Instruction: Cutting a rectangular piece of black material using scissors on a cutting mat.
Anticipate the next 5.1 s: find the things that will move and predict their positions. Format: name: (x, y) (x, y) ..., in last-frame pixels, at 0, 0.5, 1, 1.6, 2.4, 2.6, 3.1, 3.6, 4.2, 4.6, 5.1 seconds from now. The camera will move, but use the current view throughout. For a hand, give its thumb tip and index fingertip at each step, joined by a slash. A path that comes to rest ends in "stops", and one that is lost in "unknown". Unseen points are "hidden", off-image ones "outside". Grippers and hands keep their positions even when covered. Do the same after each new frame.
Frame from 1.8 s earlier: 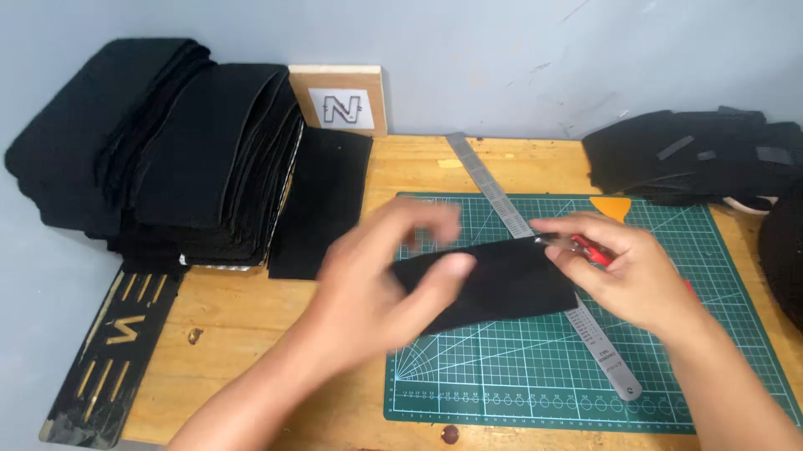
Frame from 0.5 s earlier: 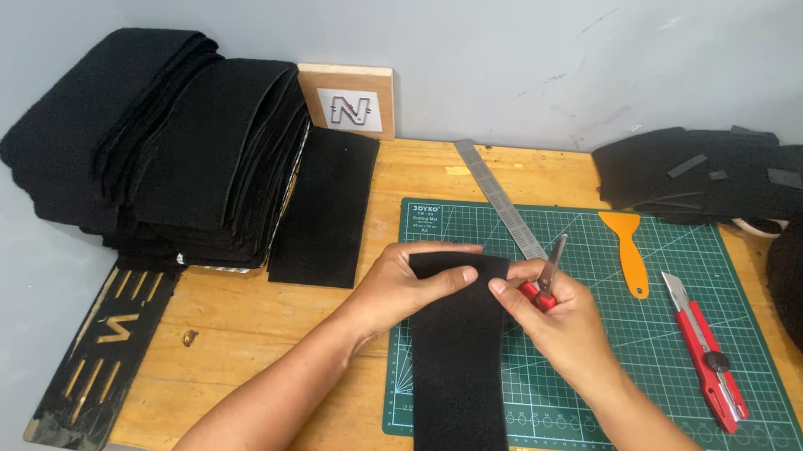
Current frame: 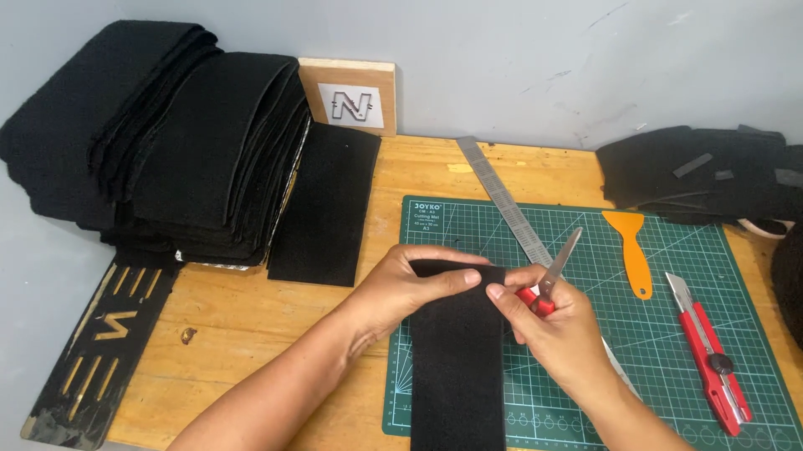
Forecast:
rectangular black fabric piece: (458, 363) (453, 356) (432, 348) (431, 345) (436, 352) stops
red-handled scissors: (548, 278) (541, 274) (513, 255) (514, 290) (492, 288) stops
left hand: (478, 277)/(485, 261) (474, 265)/(476, 259) (458, 250)/(446, 245) (456, 247)/(439, 243) (463, 257)/(446, 253) (464, 258)/(446, 255) stops
right hand: (493, 295)/(504, 294) (493, 290)/(501, 288) (554, 280)/(510, 252) (509, 338)/(498, 291) (496, 342)/(485, 293) (493, 339)/(483, 294) (490, 336)/(482, 294) (482, 338)/(485, 282) (494, 341)/(480, 293) (488, 338)/(479, 295) (487, 339)/(480, 295)

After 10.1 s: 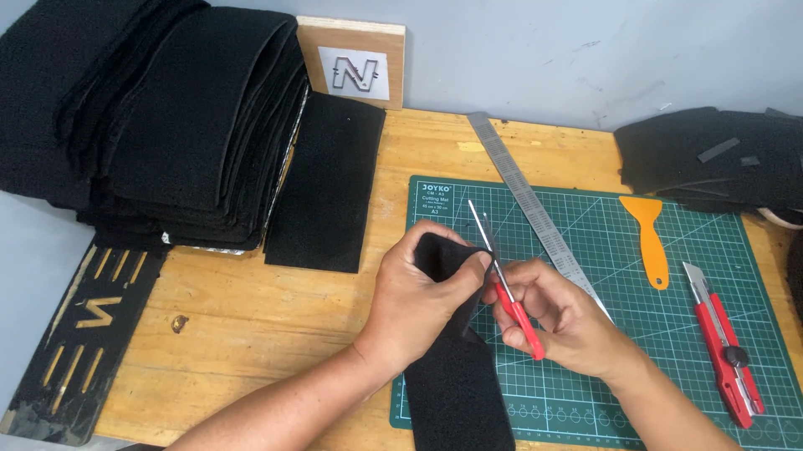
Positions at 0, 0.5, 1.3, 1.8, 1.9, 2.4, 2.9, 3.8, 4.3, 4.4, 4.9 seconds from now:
rectangular black fabric piece: (450, 352) (446, 353) (437, 358) (436, 358) (436, 358) (434, 358) (432, 356) (447, 339) (455, 337) (456, 337) (454, 346)
red-handled scissors: (504, 282) (504, 282) (511, 288) (510, 288) (510, 289) (510, 289) (523, 282) (535, 267) (548, 266) (549, 265) (527, 275)
left hand: (482, 255)/(463, 252) (483, 258)/(465, 255) (486, 263)/(469, 263) (486, 264)/(470, 264) (487, 264)/(471, 264) (487, 263)/(471, 265) (487, 260)/(468, 261) (474, 237)/(463, 233) (473, 236)/(473, 229) (474, 235)/(474, 228) (487, 252)/(493, 240)
right hand: (506, 338)/(498, 294) (508, 340)/(499, 296) (517, 348)/(506, 296) (517, 347)/(505, 297) (518, 348)/(507, 296) (517, 347)/(507, 299) (531, 335)/(517, 294) (531, 322)/(517, 268) (543, 319)/(530, 262) (541, 318)/(530, 261) (524, 332)/(512, 267)

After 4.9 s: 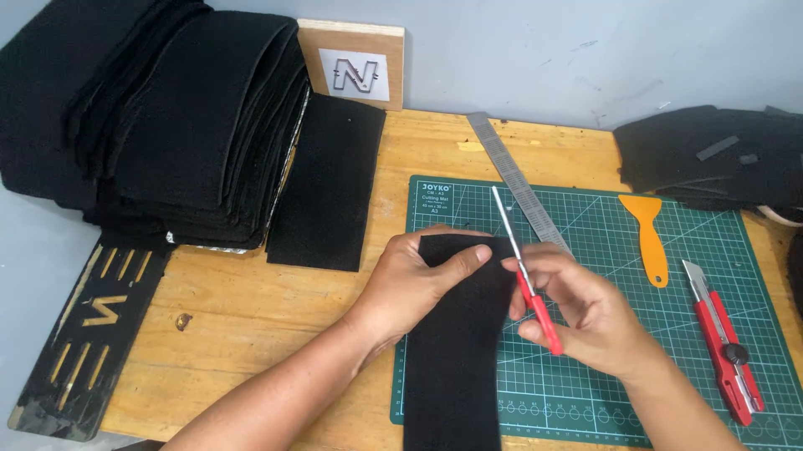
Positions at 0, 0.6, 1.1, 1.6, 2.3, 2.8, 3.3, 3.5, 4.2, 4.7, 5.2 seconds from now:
rectangular black fabric piece: (453, 343) (414, 319) (414, 323) (412, 336) (415, 348) stops
red-handled scissors: (524, 273) (514, 278) (519, 289) (516, 287) (510, 292) stops
left hand: (484, 250)/(491, 238) (449, 217)/(455, 221) (450, 227)/(456, 228) (472, 252)/(475, 267) (481, 267)/(486, 283) (483, 267)/(486, 283) (485, 268)/(487, 283) (484, 268)/(487, 284) (483, 267)/(486, 284) (483, 268)/(483, 289) (481, 277)/(485, 287)
right hand: (521, 329)/(510, 264) (510, 329)/(496, 271) (528, 348)/(504, 289) (528, 342)/(510, 288) (526, 346)/(504, 301) (523, 345)/(503, 299) (521, 346)/(504, 301) (520, 346)/(503, 301) (518, 347)/(501, 301) stops

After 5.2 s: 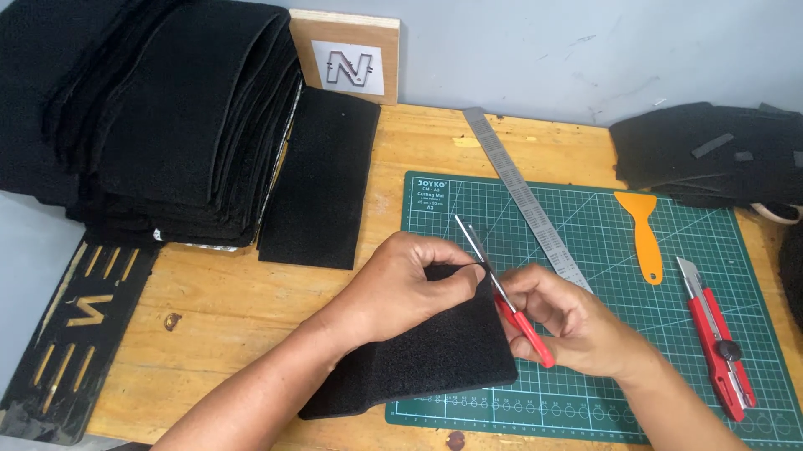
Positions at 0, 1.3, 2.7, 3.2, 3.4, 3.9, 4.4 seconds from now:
rectangular black fabric piece: (408, 351) (395, 356) (395, 348) stops
red-handled scissors: (502, 292) (507, 310) (514, 292) (511, 296) stops
left hand: (478, 276)/(482, 286) (474, 293)/(483, 306) (487, 277)/(488, 283) stops
right hand: (513, 351)/(499, 303) (529, 371)/(502, 314) (529, 349)/(509, 302) (526, 355)/(506, 306) stops

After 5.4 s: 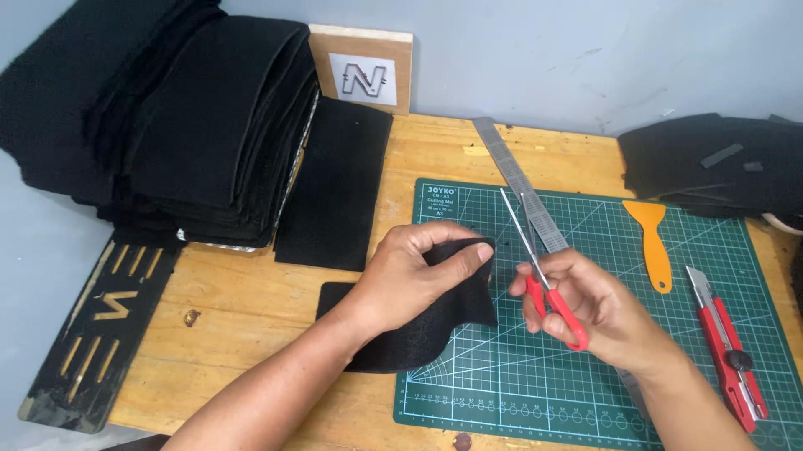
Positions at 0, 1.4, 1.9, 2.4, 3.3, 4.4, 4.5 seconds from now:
rectangular black fabric piece: (412, 326) (413, 347) (412, 347) (411, 347) (424, 328) (459, 317) (458, 319)
red-handled scissors: (541, 276) (530, 307) (526, 307) (525, 310) (545, 269) (570, 246) (573, 244)
left hand: (488, 251)/(486, 256) (504, 290)/(506, 297) (503, 293)/(502, 304) (503, 296)/(501, 304) (491, 263)/(500, 258) (477, 238)/(484, 245) (475, 235)/(482, 242)
right hand: (545, 326)/(529, 279) (545, 360)/(521, 312) (543, 366)/(519, 314) (545, 369)/(520, 314) (538, 315)/(526, 270) (549, 295)/(544, 236) (554, 293)/(545, 234)

